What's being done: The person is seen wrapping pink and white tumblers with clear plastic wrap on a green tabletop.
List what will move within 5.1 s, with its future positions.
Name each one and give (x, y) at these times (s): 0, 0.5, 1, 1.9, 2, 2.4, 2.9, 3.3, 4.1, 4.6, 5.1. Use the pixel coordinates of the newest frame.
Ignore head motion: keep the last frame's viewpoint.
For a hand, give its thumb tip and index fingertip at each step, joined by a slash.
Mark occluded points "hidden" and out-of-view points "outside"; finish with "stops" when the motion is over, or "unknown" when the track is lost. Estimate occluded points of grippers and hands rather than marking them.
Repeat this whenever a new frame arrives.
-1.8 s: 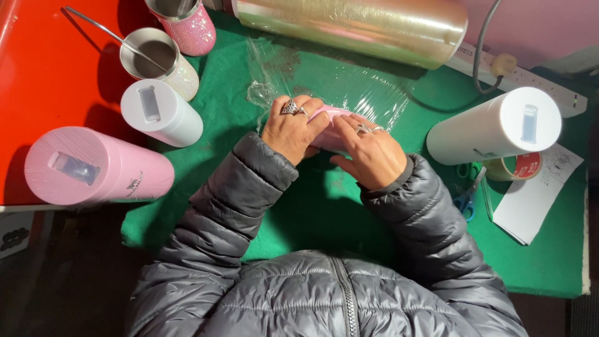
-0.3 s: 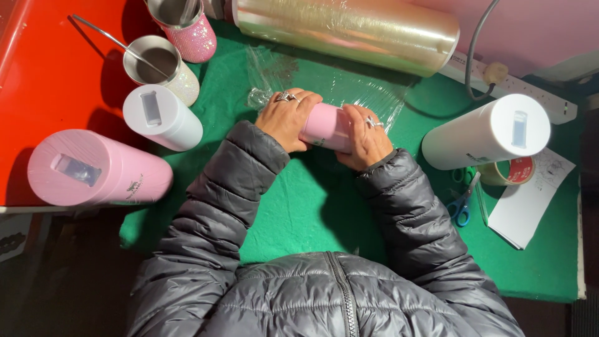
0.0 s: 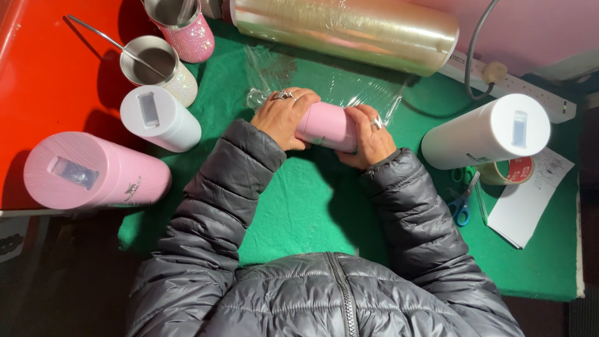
left hand: (303, 142)/(315, 100) (301, 143)/(315, 97) (304, 141)/(315, 97) (304, 140)/(309, 99) (306, 138)/(309, 100) (305, 142)/(310, 100) (307, 148)/(307, 105) (310, 154)/(306, 108) (315, 137)/(303, 103) stops
right hand: (340, 152)/(349, 108) (341, 152)/(350, 106) (343, 149)/(352, 106) (346, 146)/(354, 105) (345, 147)/(354, 106) (346, 148)/(354, 107) (348, 154)/(356, 109) (349, 161)/(355, 117) (356, 150)/(358, 106) (383, 128)/(380, 94) (387, 138)/(387, 101)

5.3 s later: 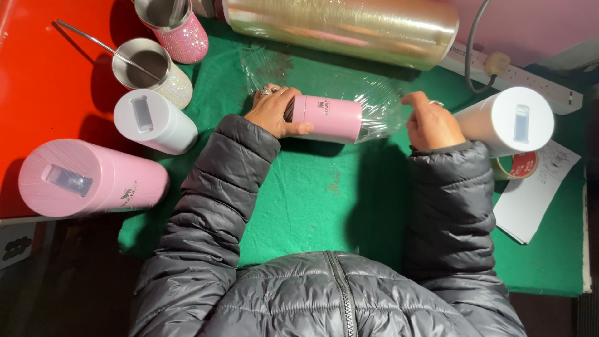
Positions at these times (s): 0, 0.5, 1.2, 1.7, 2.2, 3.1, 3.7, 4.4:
clear plastic wrap sheet: (328, 85) (328, 85) (326, 83) (333, 80) (324, 79) (316, 82) stops
left hand: (310, 129)/(299, 101) (311, 130)/(299, 101) (310, 129)/(298, 99) (304, 130)/(297, 103) (309, 130)/(296, 97) (256, 122)/(254, 116) (233, 93)/(235, 85) (310, 142)/(281, 87)
right hand: (416, 117)/(407, 99) (401, 104)/(431, 77) (422, 100)/(421, 70) (277, 151)/(294, 79) (288, 139)/(313, 93) (297, 143)/(319, 95) (299, 143)/(320, 95) (301, 135)/(319, 97)

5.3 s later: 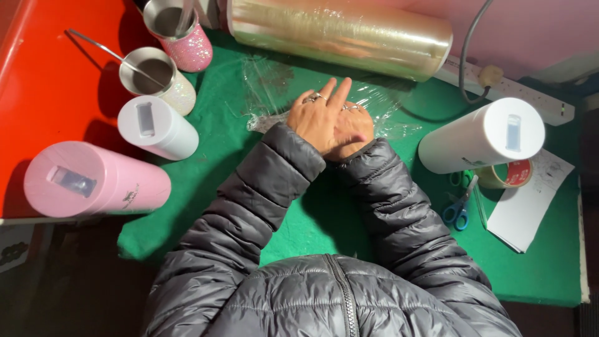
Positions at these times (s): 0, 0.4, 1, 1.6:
left hand: (365, 142)/(345, 79) (365, 131)/(344, 74) (362, 123)/(337, 115) (362, 125)/(337, 121)
right hand: (314, 136)/(314, 104) (322, 132)/(336, 87) (342, 170)/(373, 124) (391, 201)/(408, 182)

